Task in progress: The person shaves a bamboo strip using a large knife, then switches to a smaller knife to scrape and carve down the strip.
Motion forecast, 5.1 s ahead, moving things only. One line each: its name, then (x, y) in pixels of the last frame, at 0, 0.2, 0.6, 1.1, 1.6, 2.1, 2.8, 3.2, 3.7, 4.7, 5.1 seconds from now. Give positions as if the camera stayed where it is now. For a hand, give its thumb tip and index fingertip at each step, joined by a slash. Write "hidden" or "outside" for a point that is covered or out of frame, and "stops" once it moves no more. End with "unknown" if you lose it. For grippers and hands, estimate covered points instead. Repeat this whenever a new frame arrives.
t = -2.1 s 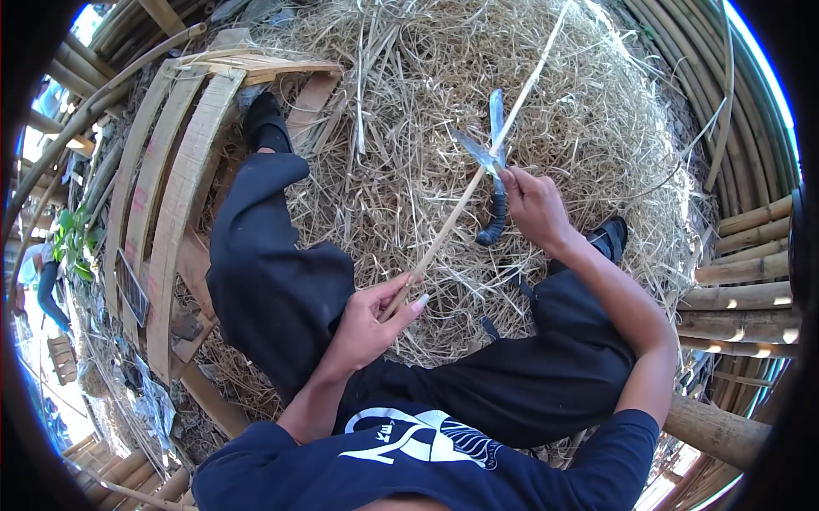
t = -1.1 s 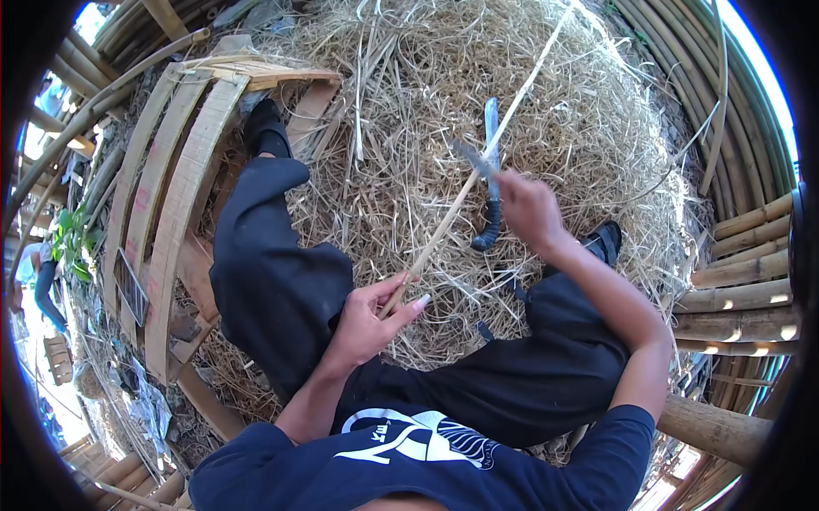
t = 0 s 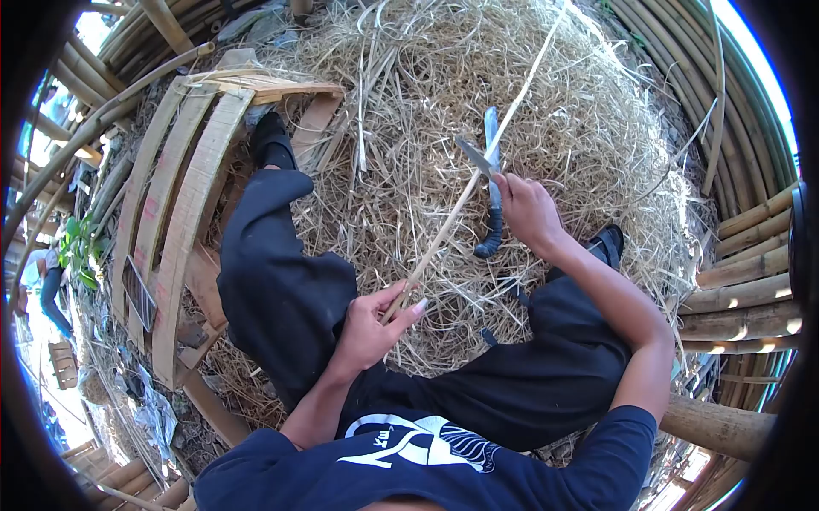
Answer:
long thin bamboo strip: (484, 164) (485, 172) (488, 170) (494, 179) (486, 167) (490, 173) (484, 165) (488, 173) (484, 173) (473, 164) (481, 165)
small black-handled knife: (485, 166) (498, 152) (499, 155) (504, 164) (480, 186) (499, 152) (462, 205) (494, 164) (494, 165) (454, 206) (469, 194)
left hand: (421, 309)/(415, 285) (424, 310)/(415, 287) (420, 312)/(416, 291) (421, 315)/(421, 294) (411, 300)/(413, 282) (414, 302)/(418, 284) (412, 295)/(416, 279) (415, 298)/(423, 283) (416, 297)/(424, 281) (406, 290)/(414, 282) (413, 291)/(422, 277)
right hand: (504, 173)/(511, 187) (516, 163)/(520, 173) (513, 168)/(522, 183) (519, 175)/(526, 196) (496, 191)/(503, 208) (515, 167)/(513, 170) (488, 200)/(496, 209) (507, 179)/(515, 190) (507, 191)/(508, 198) (477, 211)/(483, 216) (511, 186)/(502, 169)

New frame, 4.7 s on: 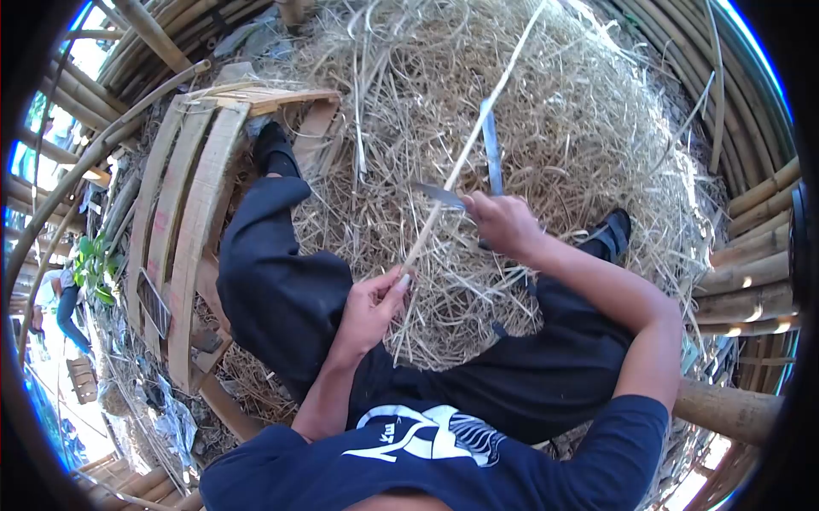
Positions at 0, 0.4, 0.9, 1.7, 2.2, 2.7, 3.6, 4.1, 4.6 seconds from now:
long thin bamboo strip: (463, 156) (471, 156) (462, 153) (456, 163) (461, 159) (471, 154) (454, 138) (470, 150) (480, 155)
small black-handled knife: (450, 199) (465, 186) (455, 194) (481, 145) (485, 170) (470, 173) (564, 132) (445, 229) (454, 234)
left hand: (406, 284)/(414, 276) (412, 285)/(421, 271) (403, 283)/(411, 271) (403, 284)/(412, 272) (407, 288)/(416, 276) (408, 281)/(418, 266) (395, 285)/(411, 282) (384, 301)/(405, 308) (395, 299)/(417, 301)
right hand: (473, 202)/(480, 207) (507, 175)/(496, 158) (485, 187)/(488, 187) (490, 195)/(490, 193) (501, 178)/(497, 171) (512, 170)/(497, 162) (558, 157)/(566, 170) (459, 259)/(487, 252) (469, 250)/(487, 257)

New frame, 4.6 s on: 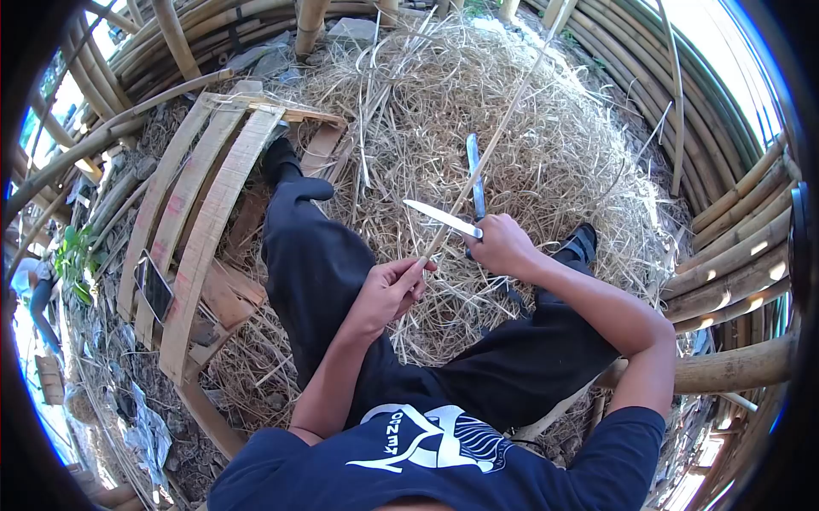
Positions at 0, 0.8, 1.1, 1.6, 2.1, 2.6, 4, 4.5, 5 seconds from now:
long thin bamboo strip: (486, 155) (488, 157) (491, 160) (489, 159) (474, 165) (470, 138) (499, 137) (479, 134) (467, 145)
small black-handled knife: (458, 225) (483, 198) (465, 223) (514, 174) (459, 218) (561, 139) (507, 158) (472, 232) (444, 229)
left hand: (420, 264)/(435, 270) (426, 265)/(440, 265) (427, 265)/(441, 266) (424, 267)/(438, 266) (421, 268)/(432, 265) (405, 266)/(420, 261) (452, 221)/(444, 218) (431, 222)/(437, 238) (432, 239)/(429, 246)
right hand: (471, 236)/(484, 244) (497, 210)/(504, 214) (489, 232)/(495, 236) (514, 190)/(526, 207) (487, 230)/(497, 231) (559, 159)/(564, 170) (480, 153)/(472, 174) (443, 180)/(439, 200) (458, 243)/(472, 241)

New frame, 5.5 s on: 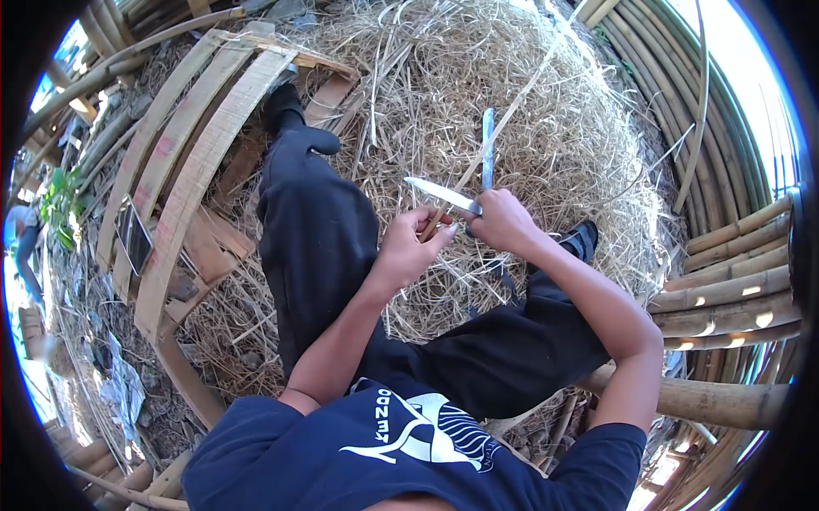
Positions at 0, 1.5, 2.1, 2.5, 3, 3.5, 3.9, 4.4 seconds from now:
small black-handled knife: (457, 199) (457, 205) (550, 113) (492, 156) (524, 128) (534, 145) (546, 150) (455, 204)
right hand: (470, 214)/(483, 219) (467, 216)/(479, 220) (553, 139)/(559, 146) (499, 177)/(506, 184) (518, 159)/(525, 164) (532, 163)/(541, 176) (548, 174)/(547, 184) (478, 218)/(487, 212)

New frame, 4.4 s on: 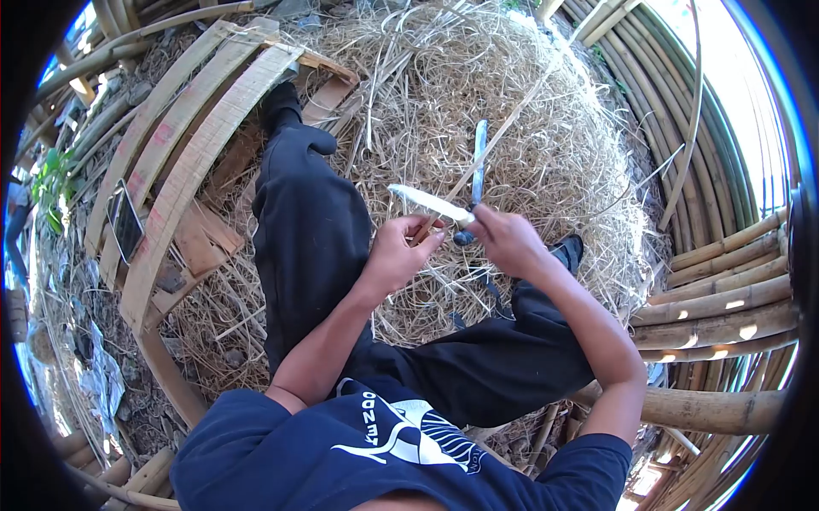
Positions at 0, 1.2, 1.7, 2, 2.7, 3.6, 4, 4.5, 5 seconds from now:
long thin bamboo strip: (503, 128) (496, 110) (489, 126) (513, 120) (502, 122) (501, 105) (505, 119) (494, 113) (498, 115)
small black-handled knife: (448, 210) (495, 175) (489, 154) (587, 162) (456, 204) (579, 163) (464, 191) (558, 124) (519, 161)
left hand: (442, 236)/(441, 229) (438, 236)/(437, 225) (442, 243)/(439, 233) (443, 228)/(444, 224) (430, 217)/(443, 221) (421, 215)/(436, 219) (428, 219)/(442, 223) (418, 219)/(430, 222) (428, 219)/(436, 218)
right hand: (470, 224)/(479, 219) (507, 195)/(516, 205) (502, 175)/(508, 175) (583, 168)/(579, 185) (472, 220)/(483, 221) (581, 172)/(578, 189) (479, 209)/(489, 214) (556, 149)/(554, 151) (530, 181)/(535, 200)

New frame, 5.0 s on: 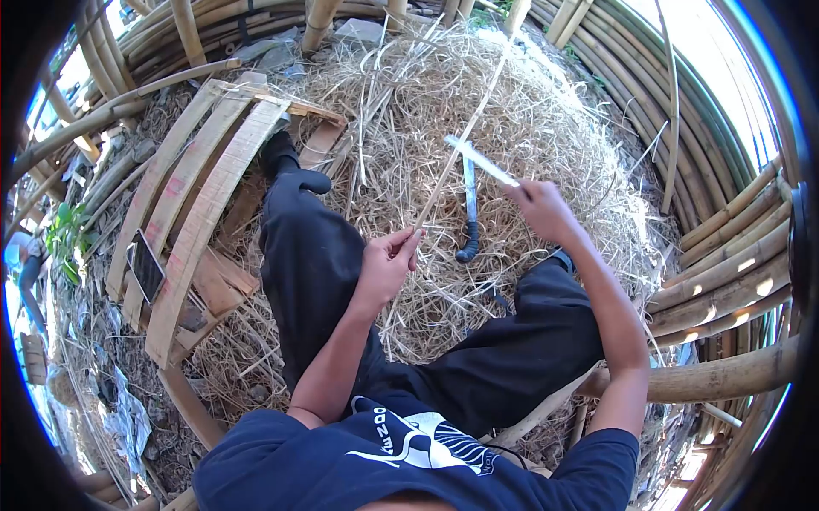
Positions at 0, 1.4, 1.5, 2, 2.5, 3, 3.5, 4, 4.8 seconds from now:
long thin bamboo strip: (466, 133) (468, 143) (465, 144) (477, 152) (469, 160) (463, 169) (506, 166) (496, 167) (484, 156)
small black-handled knife: (494, 171) (508, 157) (501, 161) (491, 206) (564, 165) (487, 131) (500, 167) (456, 229) (446, 218)
left hand: (419, 237)/(427, 236) (424, 241)/(427, 233) (421, 241)/(424, 233) (431, 249)/(426, 240) (431, 256)/(418, 242) (431, 257)/(418, 251) (441, 268)/(418, 248) (437, 265)/(426, 272) (426, 257)/(422, 270)
right hand: (506, 187)/(517, 204) (519, 167)/(538, 179) (509, 173)/(527, 186) (509, 225)/(518, 220) (556, 170)/(563, 183) (504, 161)/(518, 155) (520, 181)/(522, 174) (479, 239)/(497, 234) (474, 218)/(485, 214)

